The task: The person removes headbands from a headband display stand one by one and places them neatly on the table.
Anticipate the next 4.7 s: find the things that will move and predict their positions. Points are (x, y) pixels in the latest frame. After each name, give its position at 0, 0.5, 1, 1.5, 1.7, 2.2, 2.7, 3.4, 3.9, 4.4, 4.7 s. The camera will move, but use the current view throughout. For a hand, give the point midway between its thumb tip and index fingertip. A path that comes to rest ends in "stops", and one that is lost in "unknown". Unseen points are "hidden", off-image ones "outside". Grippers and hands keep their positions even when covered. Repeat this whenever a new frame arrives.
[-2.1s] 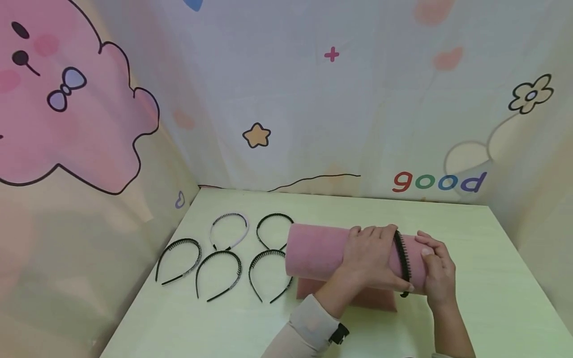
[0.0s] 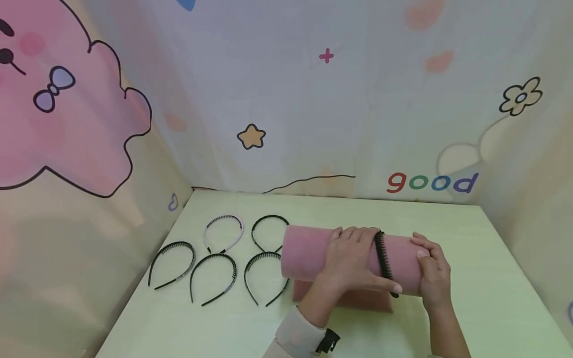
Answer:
black toothed headband: (385, 261) (385, 260) (381, 261) (372, 260) (370, 259) (366, 259) (355, 257) (347, 257) (337, 256) (329, 255) (328, 256)
left hand: (383, 251) (385, 252) (379, 250) (372, 250) (370, 250) (365, 250) (356, 250) (349, 249) (340, 250) (332, 250) (330, 250)

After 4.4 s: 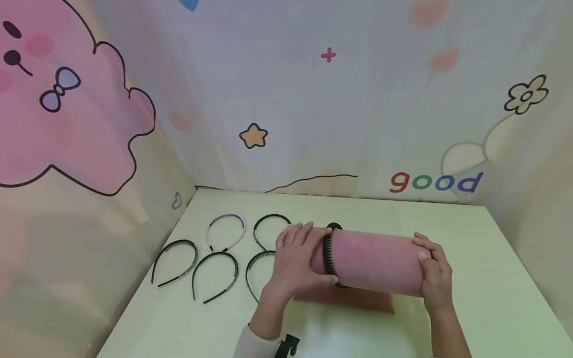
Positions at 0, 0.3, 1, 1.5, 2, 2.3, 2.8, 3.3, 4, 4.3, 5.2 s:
black toothed headband: (329, 255) (328, 255) (321, 254) (314, 253) (306, 251) (303, 251) (297, 251) (294, 251) (297, 250) (296, 251) (287, 251)
left hand: (333, 249) (331, 249) (324, 249) (319, 249) (313, 247) (308, 247) (302, 247) (299, 247) (303, 239) (304, 241) (296, 242)

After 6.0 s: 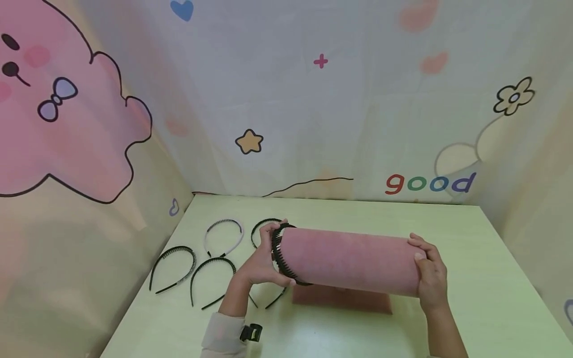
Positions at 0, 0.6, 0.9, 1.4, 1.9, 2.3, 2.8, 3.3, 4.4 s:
black toothed headband: (280, 254) (278, 254) (275, 253) (275, 253) (281, 251) (275, 252) (270, 252) (266, 260) (255, 268)
left hand: (289, 249) (288, 250) (285, 249) (287, 245) (293, 241) (287, 242) (281, 243) (273, 249) (261, 251)

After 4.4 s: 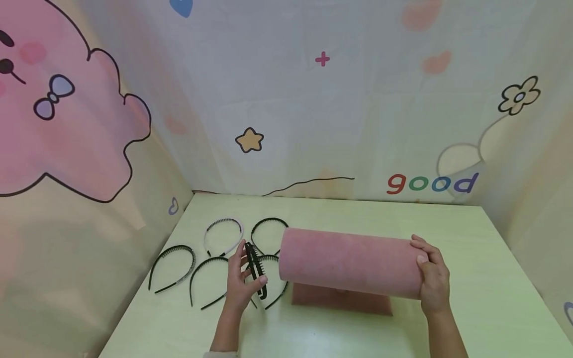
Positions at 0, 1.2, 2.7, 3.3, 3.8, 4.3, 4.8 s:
black toothed headband: (255, 268) (216, 274) (155, 311) (150, 314) (143, 316) (148, 310) (156, 302)
left hand: (261, 251) (225, 260) (171, 290) (164, 292) (158, 293) (163, 287) (170, 280)

